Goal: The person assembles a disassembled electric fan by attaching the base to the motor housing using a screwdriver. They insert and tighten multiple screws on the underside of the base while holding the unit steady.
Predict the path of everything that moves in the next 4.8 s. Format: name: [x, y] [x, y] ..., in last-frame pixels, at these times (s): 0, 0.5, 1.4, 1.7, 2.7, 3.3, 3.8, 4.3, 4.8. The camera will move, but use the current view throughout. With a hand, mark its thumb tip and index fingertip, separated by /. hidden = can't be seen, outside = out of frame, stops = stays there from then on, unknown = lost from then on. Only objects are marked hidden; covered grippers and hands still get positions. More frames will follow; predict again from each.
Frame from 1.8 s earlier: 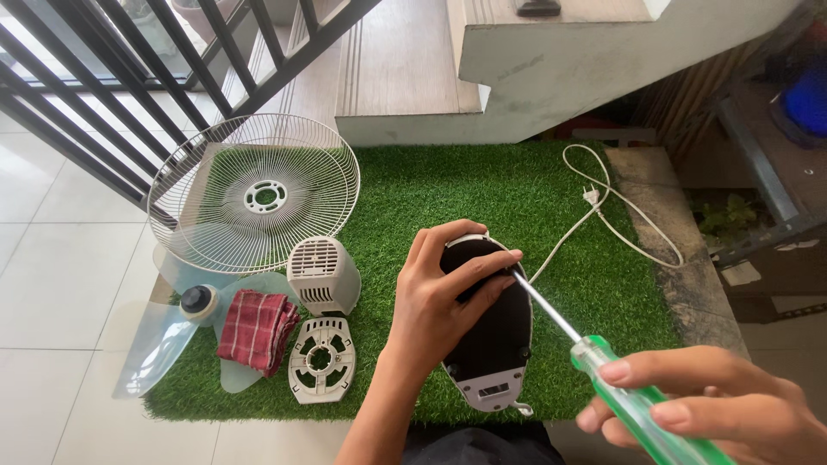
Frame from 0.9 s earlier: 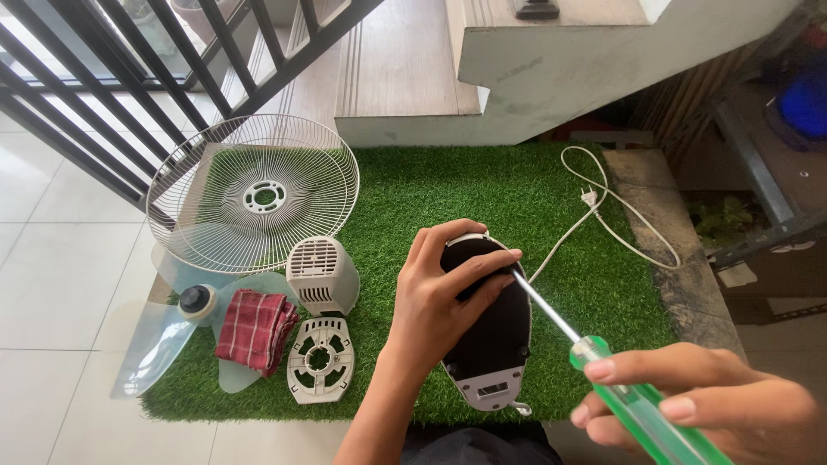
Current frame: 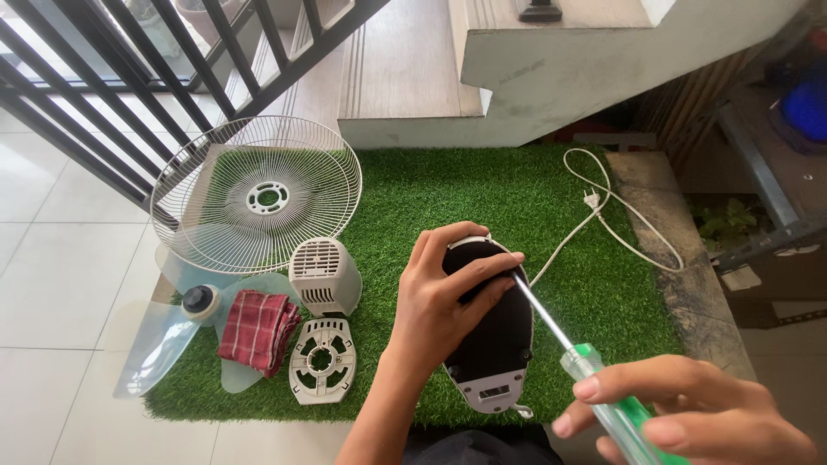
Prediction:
green-handled screwdriver: [593, 375] [591, 375] [594, 371] [595, 372] [601, 368] [595, 373] [610, 371] [594, 377] [594, 378]
right hand: outside/[636, 417] outside/[621, 423] [629, 451]/[644, 400] [624, 461]/[633, 407] [626, 406]/[629, 371] [624, 436]/[621, 393] [606, 451]/[633, 403] [637, 446]/[646, 399] [623, 457]/[606, 424]

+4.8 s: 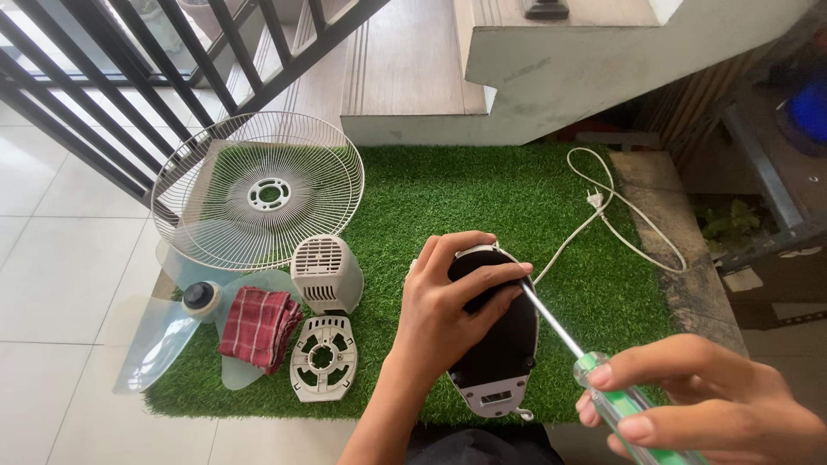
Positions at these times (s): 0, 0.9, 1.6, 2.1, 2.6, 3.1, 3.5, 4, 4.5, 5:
green-handled screwdriver: [600, 378] [610, 371] [594, 379] [608, 373] [630, 368] [636, 407] [715, 378] [770, 383] [768, 384] [723, 373]
oval fan base with black underside and attached motor: [494, 328] [495, 326] [494, 326] [496, 327] [496, 329] [509, 338] [553, 336] [591, 334] [590, 333] [569, 328]
left hand: [518, 292]/[523, 268] [519, 290]/[520, 267] [518, 291]/[519, 268] [519, 291]/[520, 269] [520, 295]/[518, 273] [536, 309]/[541, 285] [588, 298]/[590, 275] [631, 296]/[632, 272] [621, 294]/[626, 271] [580, 279]/[579, 243]
right hand: [629, 458]/[613, 425] [618, 434]/[646, 390] [615, 449]/[627, 415] [637, 448]/[649, 394] [670, 445]/[681, 382] [684, 448]/[654, 409] [764, 440]/[734, 390] [774, 409]/[783, 381] [783, 426]/[808, 406] [739, 416]/[743, 367]

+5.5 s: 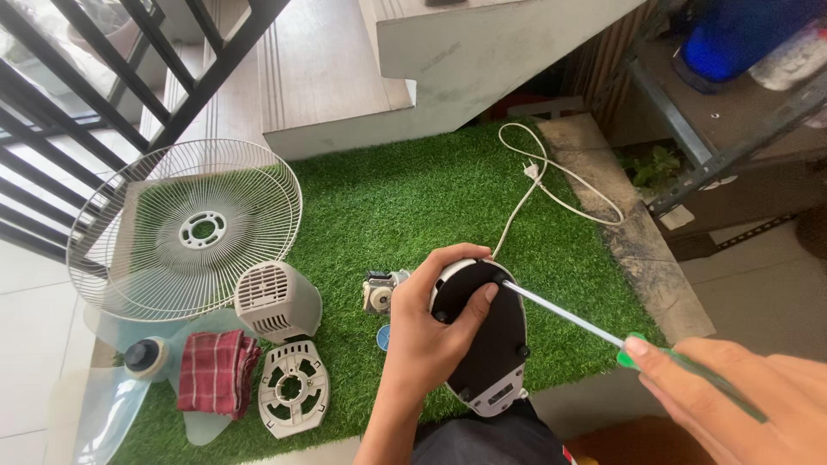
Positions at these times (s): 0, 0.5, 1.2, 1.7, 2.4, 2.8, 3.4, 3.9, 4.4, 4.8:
green-handled screwdriver: [633, 353] [658, 367] [667, 362] [615, 374] [605, 360] [610, 349] [620, 345] [626, 340] [629, 336] [632, 335]
oval fan base with black underside and attached motor: [482, 333] [475, 327] [466, 294] [465, 255] [461, 254] [455, 254] [456, 259] stops
left hand: [497, 292]/[486, 253] [489, 284]/[482, 248] [460, 251]/[450, 205] [437, 211]/[414, 170] [439, 214]/[412, 173] [465, 254]/[393, 200] [497, 301]/[412, 258] [501, 307]/[421, 265] stops
right hand: [655, 390]/[636, 344] [663, 400]/[653, 351] [686, 399]/[674, 338] [628, 406]/[627, 363] [624, 386]/[615, 349] [650, 376]/[631, 346] [635, 373]/[626, 324] [655, 368]/[643, 330] [656, 367]/[641, 323] [678, 367]/[669, 323]

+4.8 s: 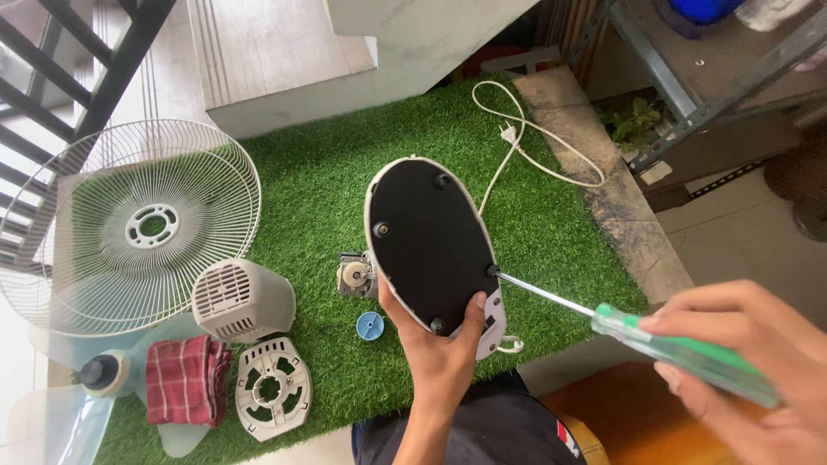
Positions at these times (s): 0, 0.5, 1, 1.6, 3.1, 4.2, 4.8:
right hand: [675, 362]/[667, 317] [661, 361]/[658, 308] [653, 367]/[659, 324] [662, 370]/[679, 331] [655, 376]/[643, 335] [689, 381]/[688, 320] [677, 364]/[685, 315]

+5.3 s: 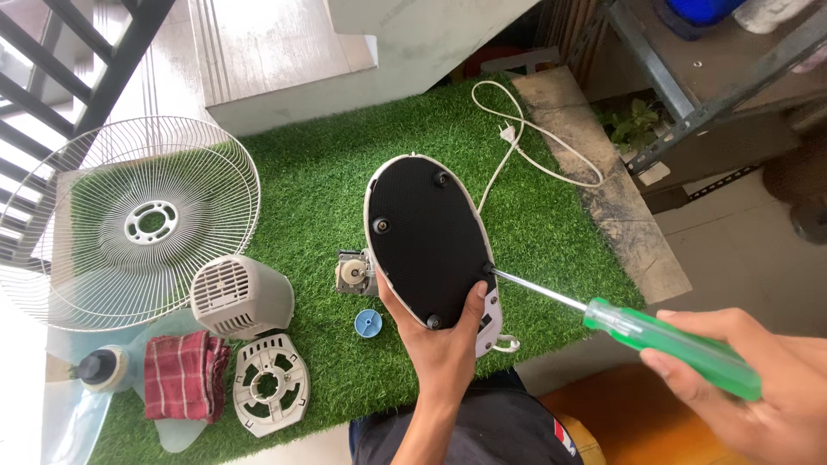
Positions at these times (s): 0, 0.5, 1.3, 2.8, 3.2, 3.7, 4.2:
right hand: [659, 357]/[670, 308] [667, 350]/[679, 314] [674, 361]/[671, 310] [661, 367]/[643, 303] [665, 342]/[647, 306] stops

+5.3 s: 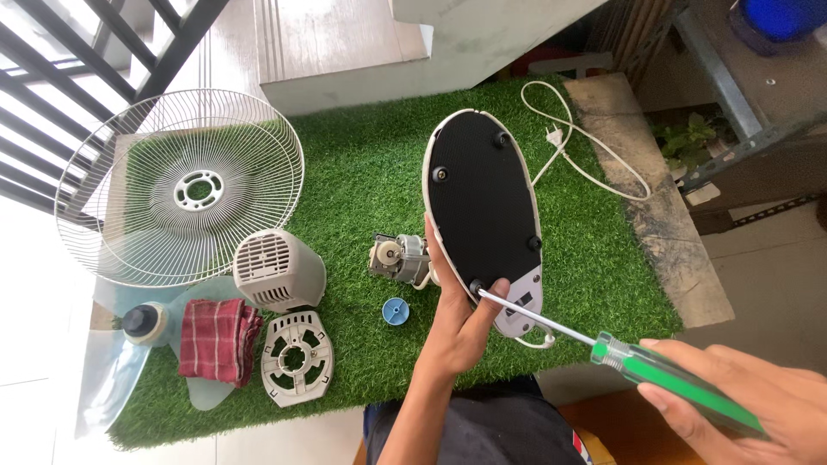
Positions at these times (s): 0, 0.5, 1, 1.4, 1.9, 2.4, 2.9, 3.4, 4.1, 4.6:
green-handled screwdriver: [618, 357] [620, 350] [617, 346] [618, 345] [618, 347] [600, 373] [611, 368] [612, 360] [608, 355] [607, 350]
left hand: [503, 282]/[422, 218] [503, 284]/[422, 217] [502, 284]/[420, 218] [502, 285]/[422, 219] [503, 287]/[424, 219] [505, 287]/[426, 219] [500, 285]/[424, 216] [477, 297]/[427, 218] [474, 295]/[422, 216] [473, 291]/[424, 217]
right hand: [653, 385]/[655, 331] [660, 371]/[656, 334] [660, 366]/[654, 333] [670, 363]/[660, 344] [671, 365]/[662, 350] [627, 414]/[634, 349] [644, 404]/[655, 357] [657, 402]/[679, 359] [656, 394]/[671, 345] [651, 391]/[675, 340]

